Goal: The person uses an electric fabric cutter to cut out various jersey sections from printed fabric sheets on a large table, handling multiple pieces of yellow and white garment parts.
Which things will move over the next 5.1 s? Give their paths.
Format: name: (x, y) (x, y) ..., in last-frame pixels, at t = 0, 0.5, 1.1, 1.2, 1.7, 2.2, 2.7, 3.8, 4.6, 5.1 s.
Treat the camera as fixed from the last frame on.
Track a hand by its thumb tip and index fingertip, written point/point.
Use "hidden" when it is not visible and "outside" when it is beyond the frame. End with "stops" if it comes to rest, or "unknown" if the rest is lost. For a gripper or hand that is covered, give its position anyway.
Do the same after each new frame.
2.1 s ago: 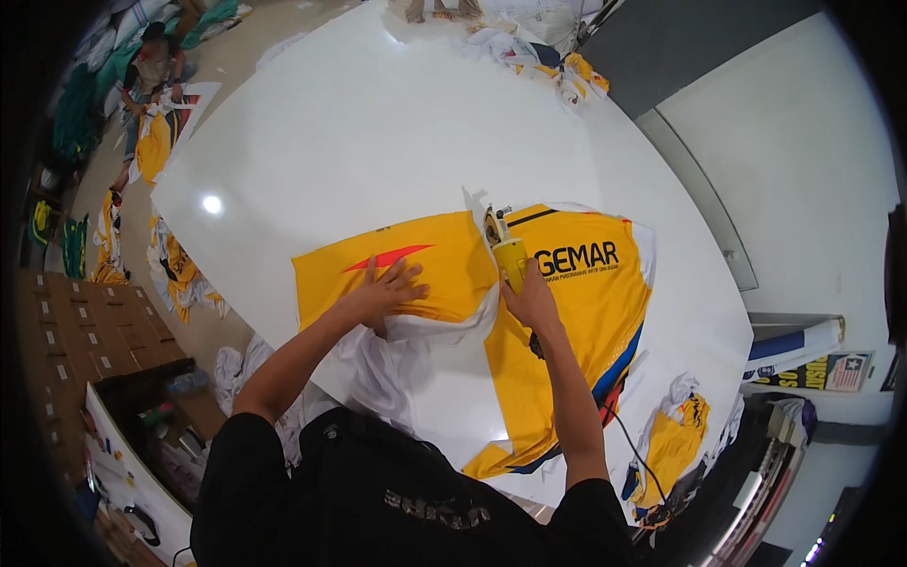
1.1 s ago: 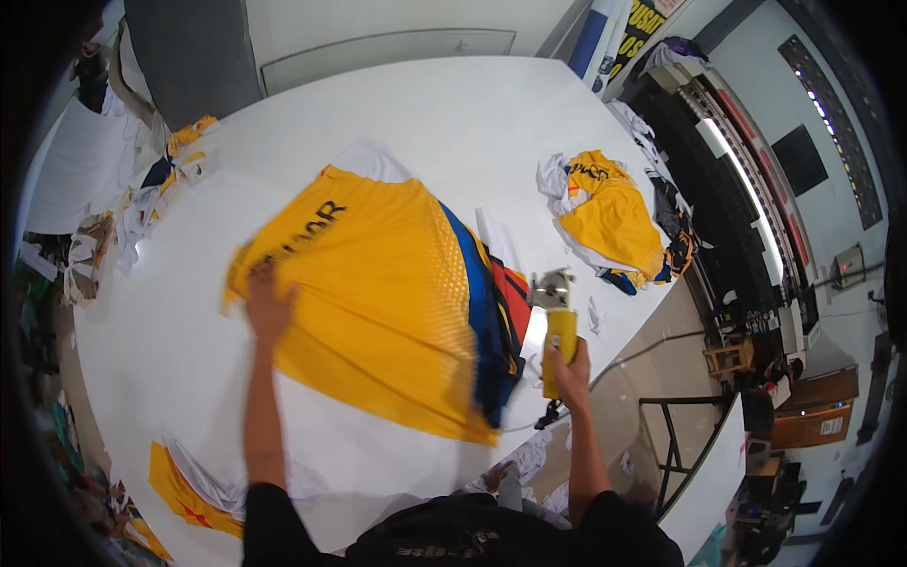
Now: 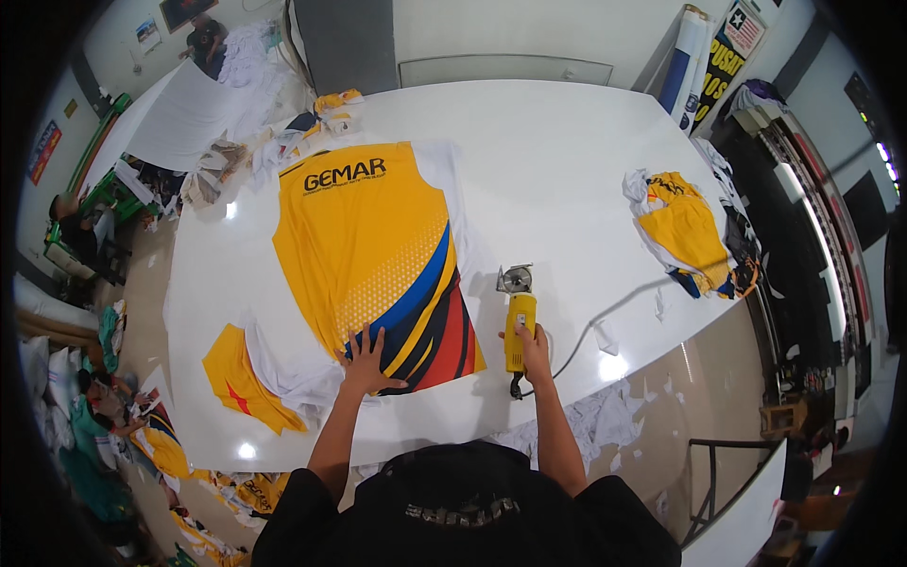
yellow electric fabric cutter: (520, 320) (518, 385) (494, 468) (493, 465) (504, 469) (501, 471) (492, 463) (479, 404) (465, 281) (457, 220)
yellow GEMAR jersey panel: (371, 266) (353, 294) (356, 311) (356, 311) (359, 307) (360, 306) (359, 316) hidden (355, 296) (354, 283)
left hand: (405, 390)/(378, 330) (383, 424)/(368, 358) (389, 427)/(377, 366) (388, 427)/(378, 366) (445, 373)/(451, 321) (441, 395)/(459, 335) (402, 434)/(396, 370) unknown
right hand: (518, 325)/(518, 326) (514, 392)/(519, 391) (489, 490)/(516, 471) (486, 488)/(512, 469) (496, 492)/(522, 476) (492, 495)/(518, 478) (486, 488)/(510, 472) (470, 430)/(492, 420) (460, 304)/(482, 294) (453, 239)/(474, 227)

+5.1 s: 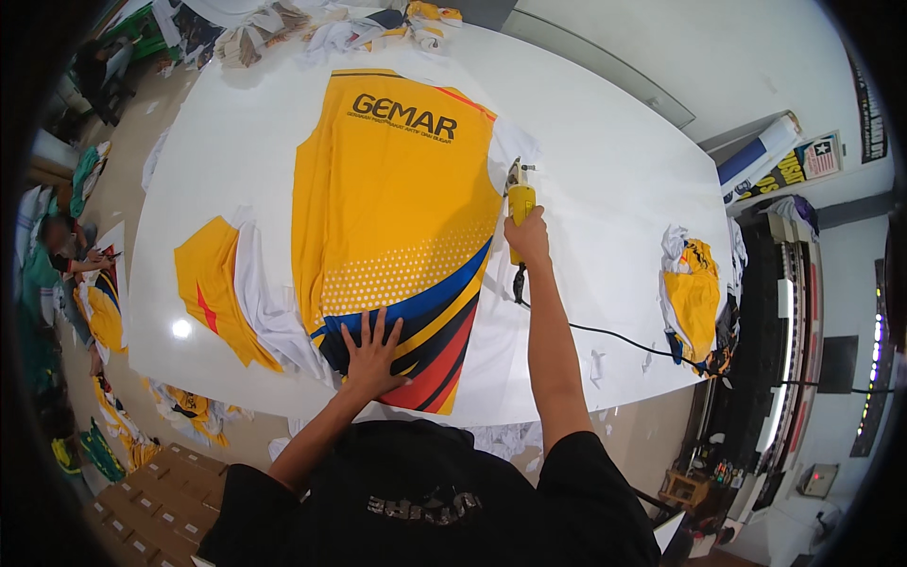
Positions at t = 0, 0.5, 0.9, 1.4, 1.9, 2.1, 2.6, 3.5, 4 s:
yellow electric fabric cutter: (520, 201) (528, 270) (528, 262) (527, 255) (517, 247) (513, 246) (496, 229) (502, 158) (541, 211)
yellow GEMAR jersey panel: (397, 230) (390, 247) (390, 249) (385, 254) (383, 254) (381, 254) (379, 255) (370, 237) (368, 252)
left hand: (408, 385)/(398, 319) (375, 422)/(367, 351) (359, 297)/(318, 263) (404, 340)/(362, 286) unknown
right hand: (508, 218)/(532, 216) (533, 296)/(546, 278) (536, 288)/(547, 268) (539, 279)/(548, 257) (531, 272)/(538, 249) (526, 273)/(534, 248) (500, 256)/(516, 240) (486, 170)/(518, 168) (530, 223)/(550, 226)

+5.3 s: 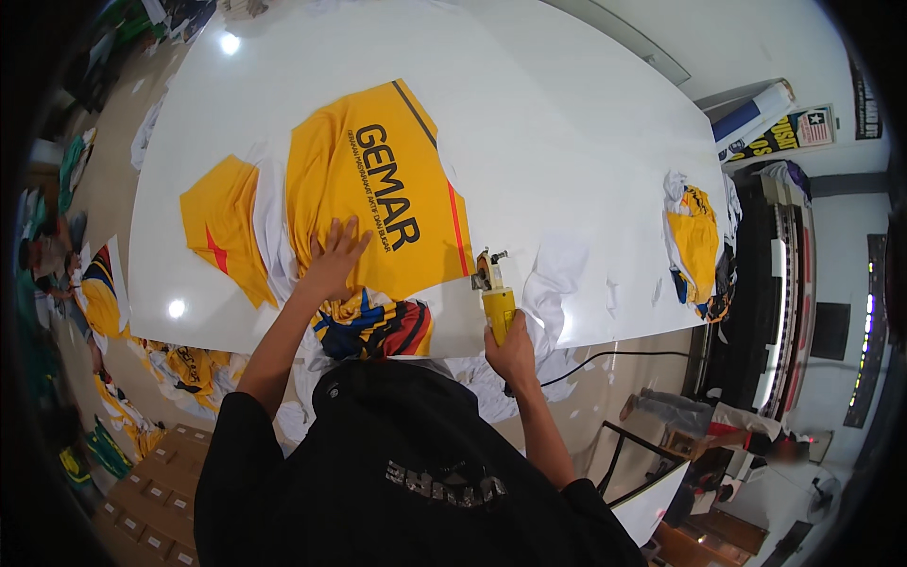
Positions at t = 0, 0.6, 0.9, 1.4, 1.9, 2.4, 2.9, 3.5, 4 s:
yellow electric fabric cutter: (496, 302) (490, 236) (485, 204) (492, 250) (481, 257) (472, 248) (460, 214) (464, 193) (467, 197)
left hand: (352, 292)/(368, 232) (351, 291)/(369, 230) (338, 293)/(355, 239) (401, 295)/(381, 227) (394, 305)/(379, 234) (400, 303)/(384, 233) (396, 273)/(395, 235) (392, 275)/(393, 237) (382, 309)/(381, 244)
right hand: (489, 326)/(510, 314) (484, 262)/(506, 250) (484, 232)/(505, 218) (504, 278)/(515, 253) (492, 286)/(503, 259) (474, 278)/(492, 256) (451, 238)/(475, 229) (452, 214)/(480, 205) (463, 223)/(485, 209)

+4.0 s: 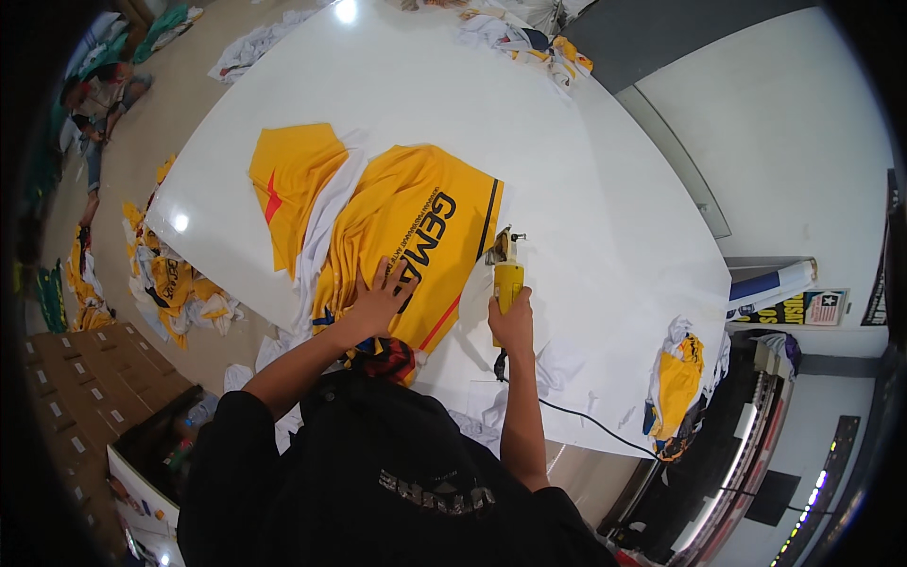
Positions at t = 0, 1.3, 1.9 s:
yellow electric fabric cutter: (507, 278) (514, 271) (517, 231)
right hand: (494, 299)/(517, 295) (502, 293)/(525, 287) (506, 250)/(526, 248)

